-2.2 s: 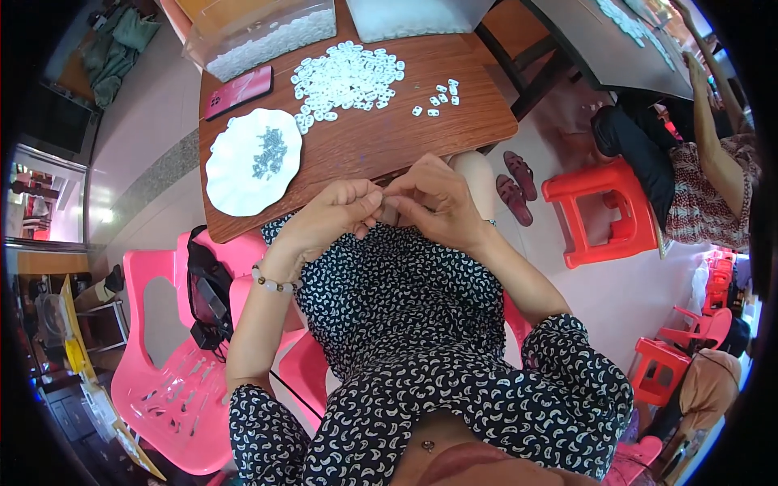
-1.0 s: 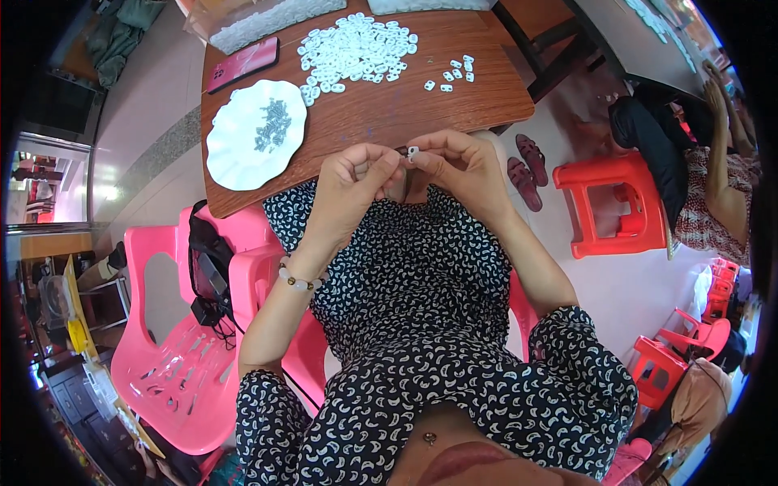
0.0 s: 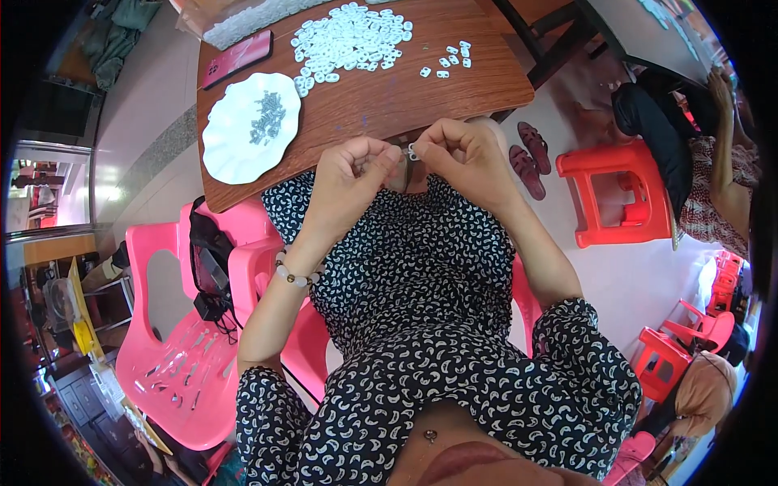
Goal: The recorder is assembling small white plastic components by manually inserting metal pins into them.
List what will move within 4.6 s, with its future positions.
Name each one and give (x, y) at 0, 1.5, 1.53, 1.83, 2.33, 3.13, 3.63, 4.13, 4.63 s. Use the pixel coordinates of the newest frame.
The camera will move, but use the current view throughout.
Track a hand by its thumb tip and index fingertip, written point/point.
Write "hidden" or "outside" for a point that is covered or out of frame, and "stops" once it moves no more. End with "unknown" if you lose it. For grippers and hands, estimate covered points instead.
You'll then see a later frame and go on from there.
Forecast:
small white two-hole plastic insert: (412, 152) (408, 154) (408, 154) (409, 151) (408, 154) (412, 149) (420, 137) stops
white oval plastic shell: hidden hidden hidden hidden hidden hidden hidden (362, 82) (390, 116)
thin metal pin: (404, 152) hidden hidden hidden (402, 156) (405, 150) (407, 145) (409, 141) (411, 136)
left hand: (396, 152)/(398, 158) (397, 155)/(404, 165) (397, 154)/(405, 166) (381, 142)/(400, 160) (395, 156)/(401, 162) (394, 149)/(403, 156) (330, 80)/(327, 72) (355, 85)/(355, 86) (385, 113)/(392, 107)
right hand: (421, 146)/(421, 155) (413, 153)/(417, 159) (414, 152)/(417, 159) (415, 149)/(418, 157) (414, 153)/(417, 159) (417, 146)/(420, 155) (426, 133)/(427, 143) stops

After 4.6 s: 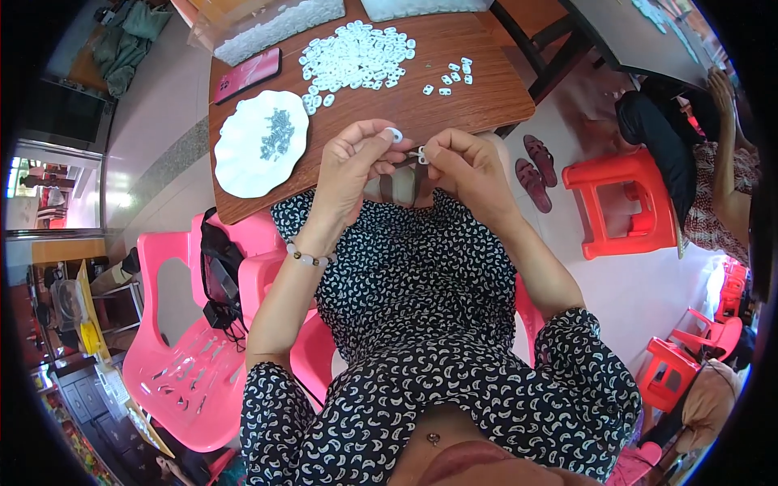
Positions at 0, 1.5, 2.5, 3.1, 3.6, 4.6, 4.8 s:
small white two-hole plastic insert: (423, 154) (422, 152) (420, 160) (420, 162) (418, 163) (434, 167) (436, 168)
white oval plastic shell: (394, 135) (410, 159) (404, 156) (401, 157) (403, 160) (427, 160) (428, 162)
left hand: (389, 132)/(396, 126) (408, 165)/(419, 165) (394, 157)/(406, 157) (392, 158)/(403, 158) (396, 163)/(404, 160) (409, 162)/(423, 162) (410, 163)/(424, 164)
right hand: (431, 149)/(426, 159) (431, 144)/(427, 156) (425, 153)/(428, 162) (425, 155)/(429, 164) (424, 156)/(429, 164) (433, 170)/(414, 133) (438, 178)/(408, 147)

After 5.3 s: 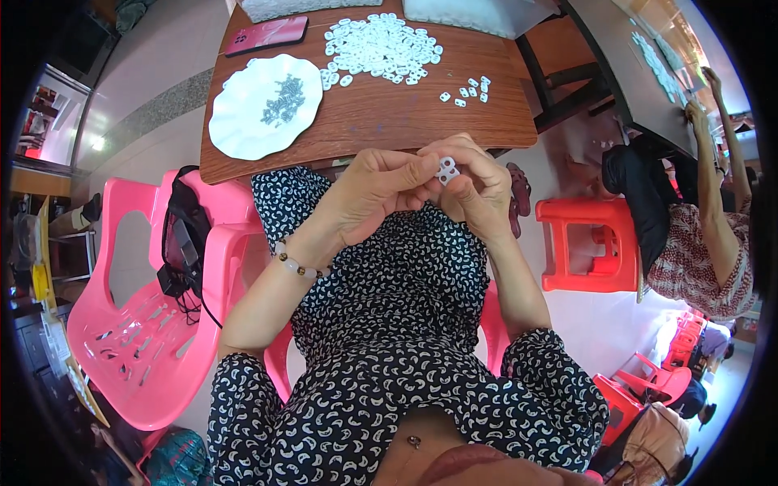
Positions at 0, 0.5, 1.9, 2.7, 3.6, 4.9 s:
white oval plastic shell: (446, 166) (450, 169) (456, 167) (443, 158) (456, 147) hidden
left hand: (428, 162)/(439, 178) (437, 164)/(443, 180) (440, 164)/(446, 178) (428, 149)/(442, 165) (447, 140)/(453, 160) (383, 108)/(367, 128)
right hand: (455, 188)/(430, 155) (453, 194)/(421, 148) (457, 183)/(427, 155) (452, 168)/(422, 139) (454, 155)/(439, 136) outside

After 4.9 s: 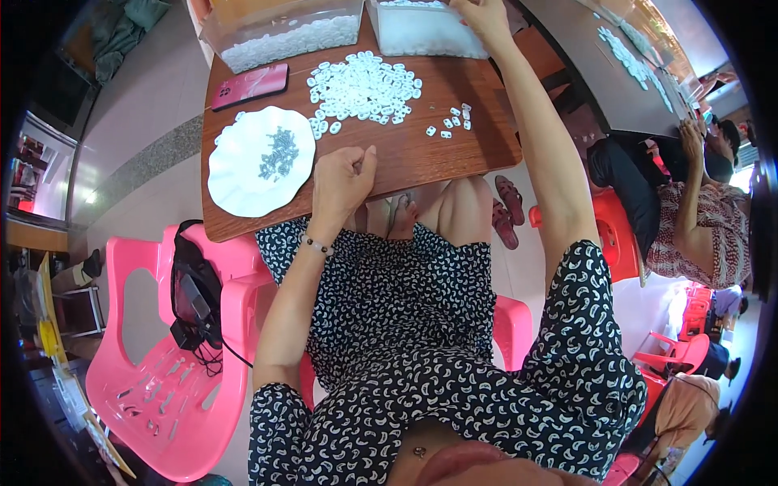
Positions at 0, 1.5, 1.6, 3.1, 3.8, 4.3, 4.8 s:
small white two-hole plastic insert: hidden (456, 108) (457, 108) (449, 153) (439, 173) stops
left hand: (376, 150)/(363, 170) (378, 152)/(365, 168) (377, 152)/(365, 168) (263, 131)/(265, 125) (270, 128)/(267, 131) (272, 150)/(268, 149) (262, 134)/(262, 141)
right hand: outside/(462, 3) (459, 104)/(456, 108) (461, 103)/(456, 107) (454, 149)/(444, 143) (440, 171)/(436, 165) stops

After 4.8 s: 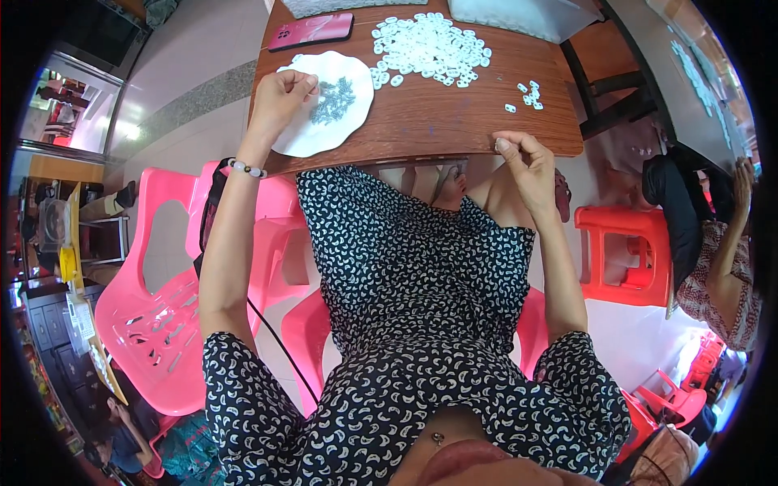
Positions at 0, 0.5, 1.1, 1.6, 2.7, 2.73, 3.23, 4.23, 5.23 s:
small white two-hole plastic insert: (498, 146) (486, 134) hidden hidden hidden hidden hidden hidden (478, 148)
left hand: (315, 79)/(315, 86) (315, 76)/(310, 96) (330, 72)/(327, 98) (327, 74)/(333, 102) (318, 82)/(321, 99) (316, 81)/(318, 98) (331, 93)/(333, 97) (442, 133)/(447, 138) (459, 144)/(462, 150)
right hand: (499, 143)/(497, 136) (487, 131)/(480, 125) (340, 87)/(343, 83) (340, 87)/(343, 89) (334, 90)/(339, 90) (334, 90)/(339, 90) (355, 91)/(358, 91) (456, 133)/(454, 136) (487, 148)/(478, 159)

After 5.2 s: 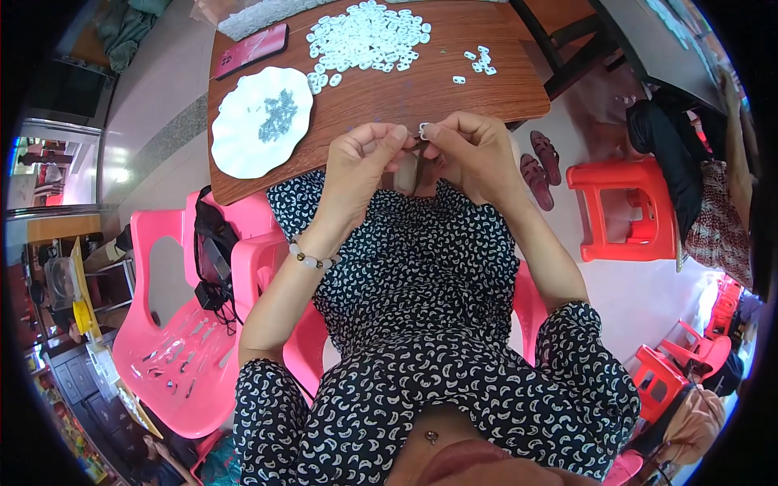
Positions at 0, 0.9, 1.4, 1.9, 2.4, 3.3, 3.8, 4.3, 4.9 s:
small white two-hole plastic insert: (424, 130) (418, 138) (418, 141) (423, 133) (440, 117) (438, 119) (436, 119) (444, 114) (435, 124)
thin metal pin: (415, 137) (412, 140) (413, 138) (414, 136) (431, 118) (427, 120) (427, 121) (434, 114) (424, 125)
white oval plastic shell: hidden hidden hidden hidden hidden hidden hidden (388, 88) (404, 117)
left hand: (401, 131)/(409, 136) (408, 137)/(414, 141) (410, 140)/(414, 144) (382, 127)/(407, 142) (388, 94)/(386, 85) (374, 46)/(376, 37) (376, 40)/(372, 42) (376, 83)/(386, 87) (398, 123)/(402, 110)
right hand: (433, 128)/(428, 142) (424, 138)/(424, 149) (422, 142)/(425, 151) (430, 131)/(427, 146) (449, 117)/(445, 132) (444, 119)/(440, 133) (442, 120)/(438, 134) (452, 115)/(445, 118) (443, 124)/(439, 127)

